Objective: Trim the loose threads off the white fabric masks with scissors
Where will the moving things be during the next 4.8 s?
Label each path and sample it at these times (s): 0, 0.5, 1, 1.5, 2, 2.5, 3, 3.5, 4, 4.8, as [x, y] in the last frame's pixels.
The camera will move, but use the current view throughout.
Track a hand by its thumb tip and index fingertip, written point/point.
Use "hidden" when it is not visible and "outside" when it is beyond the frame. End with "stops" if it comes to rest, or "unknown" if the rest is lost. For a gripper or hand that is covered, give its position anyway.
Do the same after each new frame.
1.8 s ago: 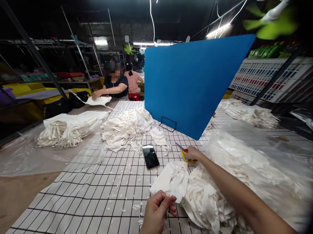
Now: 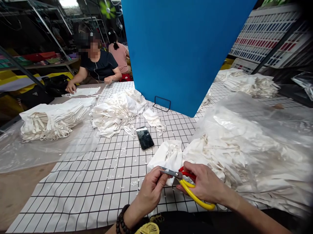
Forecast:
scissors with red and yellow handles: [186, 181] [183, 180] [190, 155] [154, 158] [186, 152] [183, 161] [173, 164] [175, 158] [175, 140] [169, 163]
white fabric mask: [166, 157] [167, 156] [141, 165] [128, 173] [124, 184] [123, 198] [160, 214] hidden hidden [146, 169]
left hand: [167, 174]/[172, 179] [165, 173]/[170, 178] [113, 171]/[114, 168] [116, 178]/[111, 174] [159, 170]/[167, 169] [163, 167]/[161, 173] [152, 161]/[161, 162] [160, 161]/[162, 161] [168, 166]/[169, 171] [152, 167]/[156, 174]
right hand: [179, 186]/[189, 179] [177, 187]/[188, 180] [185, 158]/[189, 154] [157, 159]/[156, 155] [174, 160]/[179, 154] [169, 164]/[173, 155] [164, 172]/[172, 161] [166, 166]/[173, 156] [170, 147]/[173, 139] [161, 167]/[167, 161]

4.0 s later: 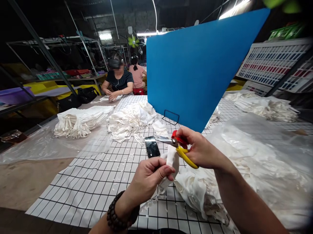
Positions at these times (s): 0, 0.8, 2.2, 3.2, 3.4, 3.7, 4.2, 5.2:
scissors with red and yellow handles: [179, 146] [174, 171] [181, 188] [215, 181] [222, 179] [211, 172] [193, 199] [186, 171]
white fabric mask: [170, 163] [158, 164] [161, 167] [124, 156] [125, 161] stops
white fabric mask: hidden hidden hidden hidden hidden hidden [187, 178] [182, 184]
left hand: [173, 166]/[173, 172] [158, 169]/[161, 177] [163, 177]/[164, 185] [109, 136]/[108, 138] [143, 155]/[139, 153] [195, 174]/[197, 189] [183, 171]/[184, 170] [164, 171]/[159, 175]
right hand: [175, 151]/[178, 145] [166, 174]/[172, 169] [176, 192]/[186, 186] unknown

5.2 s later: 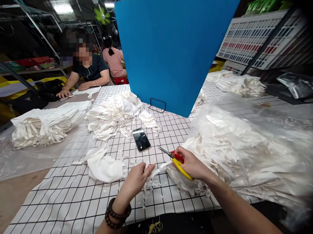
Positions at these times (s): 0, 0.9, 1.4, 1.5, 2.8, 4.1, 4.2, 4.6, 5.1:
scissors with red and yellow handles: [176, 159] [177, 160] [232, 121] [185, 124] [178, 171] [187, 161] [183, 165] [161, 176] [163, 175]
white fabric mask: [174, 172] [179, 174] [205, 154] [191, 155] [170, 171] [156, 171] [153, 173] [139, 177] [148, 180]
left hand: [154, 164]/[151, 168] [169, 169]/[169, 176] [195, 175]/[199, 185] [195, 178]/[199, 186] [161, 165]/[165, 168] [115, 163]/[119, 165] [114, 166]/[116, 171] [121, 169]/[120, 168] [156, 169]/[151, 179]
right hand: [172, 165]/[176, 160] [179, 165]/[179, 161] [209, 130]/[217, 120] [177, 129]/[180, 120] [171, 177]/[178, 166] [181, 164]/[186, 161] [177, 170]/[182, 166] [163, 178]/[164, 173] [156, 179]/[163, 174]

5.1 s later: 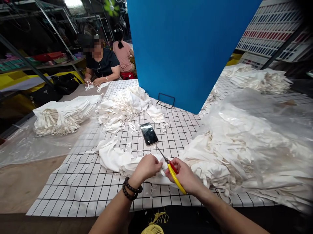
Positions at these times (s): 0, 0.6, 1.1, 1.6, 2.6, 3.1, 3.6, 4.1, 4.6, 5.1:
scissors with red and yellow handles: [171, 169] [197, 143] [157, 156] [186, 169] [187, 176] [190, 173] [221, 169] [231, 174] [215, 166] [221, 171]
white fabric mask: [156, 172] [171, 161] [168, 194] [167, 187] [169, 188] [168, 188] [128, 153] [124, 152] stops
left hand: [165, 163]/[159, 171] [158, 174]/[159, 187] [167, 170]/[173, 176] [163, 161]/[167, 167] [166, 169]/[170, 177] [164, 166]/[168, 173] [117, 144]/[113, 145] [213, 173]/[204, 175] [182, 156]/[180, 161] [201, 164]/[197, 165]
right hand: [165, 172]/[171, 168] [185, 150]/[188, 143] [156, 162]/[159, 153] [181, 187]/[187, 166] [179, 189]/[189, 174] [182, 182]/[191, 171] [214, 170]/[219, 167] [219, 173]/[226, 172] [213, 168]/[217, 161] [216, 173]/[219, 168]

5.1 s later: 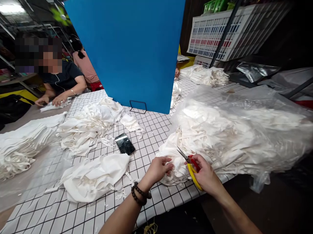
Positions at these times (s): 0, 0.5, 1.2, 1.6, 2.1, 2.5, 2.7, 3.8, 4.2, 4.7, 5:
scissors with red and yellow handles: [191, 164] [188, 161] [156, 148] [162, 164] [157, 176] [157, 178] [158, 179] [160, 167] [158, 149] [139, 144] [129, 146]
white fabric mask: [171, 162] [171, 162] [155, 165] [144, 159] [147, 155] [147, 155] [147, 155] [132, 160] [122, 175] [112, 172] [110, 173]
left hand: [174, 164]/[172, 165] [171, 156]/[171, 162] [141, 164]/[146, 168] [128, 167]/[133, 171] [136, 168]/[140, 173] [137, 171]/[140, 175] [137, 170]/[140, 179] [102, 166]/[105, 167] [73, 178]/[77, 180] [127, 177]/[131, 174] [134, 172]/[136, 169]
right hand: [187, 167]/[189, 162] [185, 164]/[187, 158] [151, 152]/[156, 147] [153, 173]/[160, 164] [150, 186]/[159, 173] [149, 186]/[157, 174] [151, 184]/[161, 176] [160, 168]/[162, 164] [150, 160]/[157, 154] [132, 155]/[137, 154] [119, 162]/[129, 152]

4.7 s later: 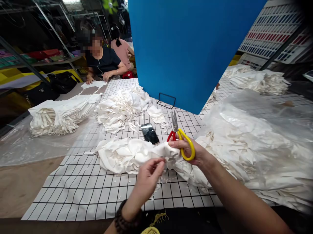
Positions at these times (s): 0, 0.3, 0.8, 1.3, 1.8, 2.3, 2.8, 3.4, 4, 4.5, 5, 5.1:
scissors with red and yellow handles: [179, 135] [171, 135] [178, 148] [181, 163] [188, 178] [187, 179] [189, 180] [206, 169] [219, 178] [235, 185] [209, 157] [214, 153]
white fabric mask: [154, 154] [151, 154] [155, 163] [162, 164] [158, 162] [157, 163] [157, 163] [166, 166] [140, 154] stops
white fabric mask: hidden hidden hidden hidden hidden hidden hidden hidden hidden [208, 169] [200, 160] [200, 159]
left hand: [160, 163]/[161, 161] [168, 161]/[168, 158] [166, 174]/[169, 181] [163, 166]/[167, 169] [166, 170]/[170, 173] [167, 174]/[171, 177] [169, 174]/[173, 179] [144, 158]/[148, 162] [193, 175]/[193, 180] [219, 181]/[210, 181] [200, 157]/[197, 162] [190, 155]/[190, 161]
right hand: [170, 144]/[173, 144] [162, 147]/[167, 140] [168, 152]/[175, 146] [173, 167]/[180, 161] [180, 188]/[188, 173] [177, 189]/[186, 176] [180, 187]/[191, 177] [195, 172]/[203, 168] [215, 181]/[220, 177] [224, 184]/[228, 182] [208, 159]/[213, 154] [213, 153]/[219, 149]

